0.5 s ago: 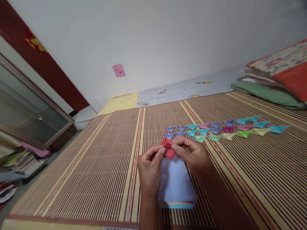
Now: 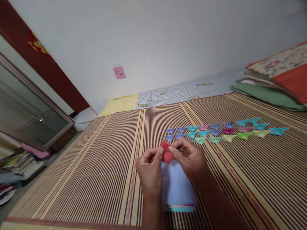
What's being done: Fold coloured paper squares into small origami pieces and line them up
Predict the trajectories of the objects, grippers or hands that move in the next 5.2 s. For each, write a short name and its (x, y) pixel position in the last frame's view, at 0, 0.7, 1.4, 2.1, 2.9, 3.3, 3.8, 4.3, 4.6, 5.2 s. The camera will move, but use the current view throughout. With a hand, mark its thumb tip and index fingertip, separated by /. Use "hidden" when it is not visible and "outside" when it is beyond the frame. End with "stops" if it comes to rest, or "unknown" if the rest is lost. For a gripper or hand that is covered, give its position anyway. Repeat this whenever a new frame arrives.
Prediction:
red origami paper: (166, 152) (169, 153) (170, 154) (174, 155) (173, 156) (175, 157) (176, 159) (176, 160) (176, 160) (175, 158)
left hand: (164, 148)/(163, 149) (165, 147)/(163, 150) (166, 149)/(167, 149) (170, 151)/(170, 152) (170, 150)/(169, 153) (174, 153)/(171, 153) (175, 155)/(171, 157) (174, 155)/(170, 154) (172, 154)/(173, 156) (171, 152)/(171, 152)
right hand: (170, 147)/(171, 151) (172, 145)/(174, 151) (171, 147)/(173, 146) (171, 147)/(172, 149) (172, 150)/(170, 149) (174, 150)/(172, 148) (174, 152)/(171, 151) (173, 154)/(173, 158) (173, 151)/(174, 154) (172, 150)/(175, 154)

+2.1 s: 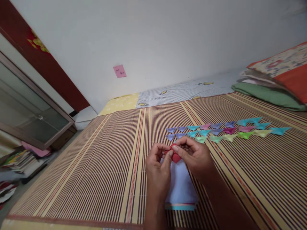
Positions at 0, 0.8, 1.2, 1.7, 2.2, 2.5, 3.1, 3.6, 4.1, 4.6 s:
left hand: (171, 150)/(171, 151) (171, 149)/(170, 152) (175, 152)/(172, 151) (177, 154)/(172, 156) (175, 154)/(172, 153) (173, 153)/(174, 155) (172, 150)/(172, 151) (172, 150)/(174, 152) (175, 151)/(170, 148) (176, 152)/(181, 157)
right hand: (172, 146)/(173, 148) (174, 149)/(171, 147) (175, 149)/(173, 147) (175, 150)/(173, 150) (174, 153)/(175, 157) (174, 150)/(175, 153) (174, 149)/(176, 153) (173, 149)/(171, 144) (175, 146)/(175, 152) (177, 144)/(177, 151)

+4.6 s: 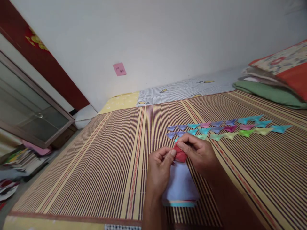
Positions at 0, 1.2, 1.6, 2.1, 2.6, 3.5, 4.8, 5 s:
red origami paper: (179, 153) (174, 153) (171, 140) (167, 147) (175, 155) (166, 152) (172, 152) (171, 152)
left hand: (177, 150)/(182, 155) (169, 146)/(173, 150) (164, 143)/(168, 150) (163, 144)/(168, 144) (173, 147)/(177, 150) (163, 143)/(173, 154) (173, 150)/(176, 148) (174, 152)/(178, 148)
right hand: (178, 142)/(178, 148) (174, 146)/(174, 155) (177, 141)/(176, 146) (175, 143)/(172, 144) (174, 143)/(173, 148) (169, 153)/(169, 159) (173, 152)/(175, 154) (176, 149)/(177, 156)

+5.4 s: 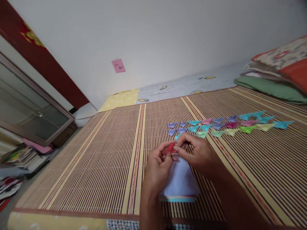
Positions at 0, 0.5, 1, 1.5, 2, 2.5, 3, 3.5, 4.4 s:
red origami paper: (169, 149) (171, 143) (171, 144) (172, 143) (167, 143) (170, 143) (171, 140) stops
left hand: (176, 151)/(180, 143) (173, 143)/(175, 144) (169, 141)/(176, 143) (174, 143)/(176, 143) (166, 142)/(169, 145) (171, 144)/(172, 147) (165, 141)/(168, 146) (169, 142)/(172, 145) (173, 146)/(173, 133)
right hand: (176, 147)/(177, 149) (177, 143)/(176, 145) (176, 143)/(175, 146) (175, 142)/(174, 145) (174, 144)/(175, 149) (172, 145)/(174, 150) (175, 142)/(176, 147) (172, 145)/(173, 150) (175, 137)/(176, 149)

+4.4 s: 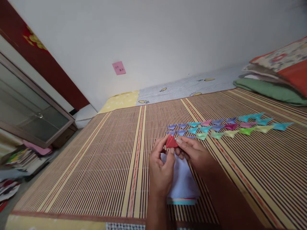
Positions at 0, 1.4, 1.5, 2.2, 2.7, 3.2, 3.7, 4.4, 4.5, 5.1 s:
red origami paper: (171, 142) (169, 142) (169, 142) (167, 146) (167, 147) (171, 150) (168, 145) stops
left hand: (173, 148)/(173, 134) (171, 146)/(168, 134) (170, 145)/(169, 133) (168, 145)/(169, 137) (167, 143)/(168, 136) (171, 144)/(172, 137) (171, 145)/(170, 137) (169, 143)/(160, 133) (169, 143)/(161, 132) (171, 144)/(166, 135)
right hand: (175, 139)/(176, 150) (176, 142)/(170, 142) (177, 141)/(171, 142) (171, 145)/(168, 146) (171, 147)/(166, 146) (172, 143)/(171, 148) (173, 142)/(171, 146) (170, 143)/(172, 142) (171, 143)/(170, 144) (172, 144)/(170, 151)

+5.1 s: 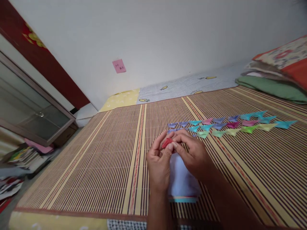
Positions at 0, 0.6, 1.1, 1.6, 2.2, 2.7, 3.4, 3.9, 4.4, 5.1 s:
red origami paper: (167, 143) (168, 145) (170, 150) (175, 153) (161, 148) (164, 146) (170, 145) (172, 142) (169, 144) (172, 143)
left hand: (173, 142)/(167, 133) (167, 143)/(166, 146) (171, 144)/(174, 149) (172, 144)/(181, 152) (163, 143)/(165, 144) (164, 141)/(170, 146) (173, 145)/(176, 143) (172, 144)/(176, 140) (170, 143)/(173, 148) (173, 139)/(174, 142)
right hand: (173, 142)/(171, 149) (172, 143)/(172, 150) (173, 145)/(167, 141) (176, 144)/(178, 149) (170, 149)/(162, 148) (170, 145)/(168, 150) (172, 146)/(175, 151) (172, 145)/(173, 144) (172, 145)/(174, 148) (175, 144)/(175, 145)

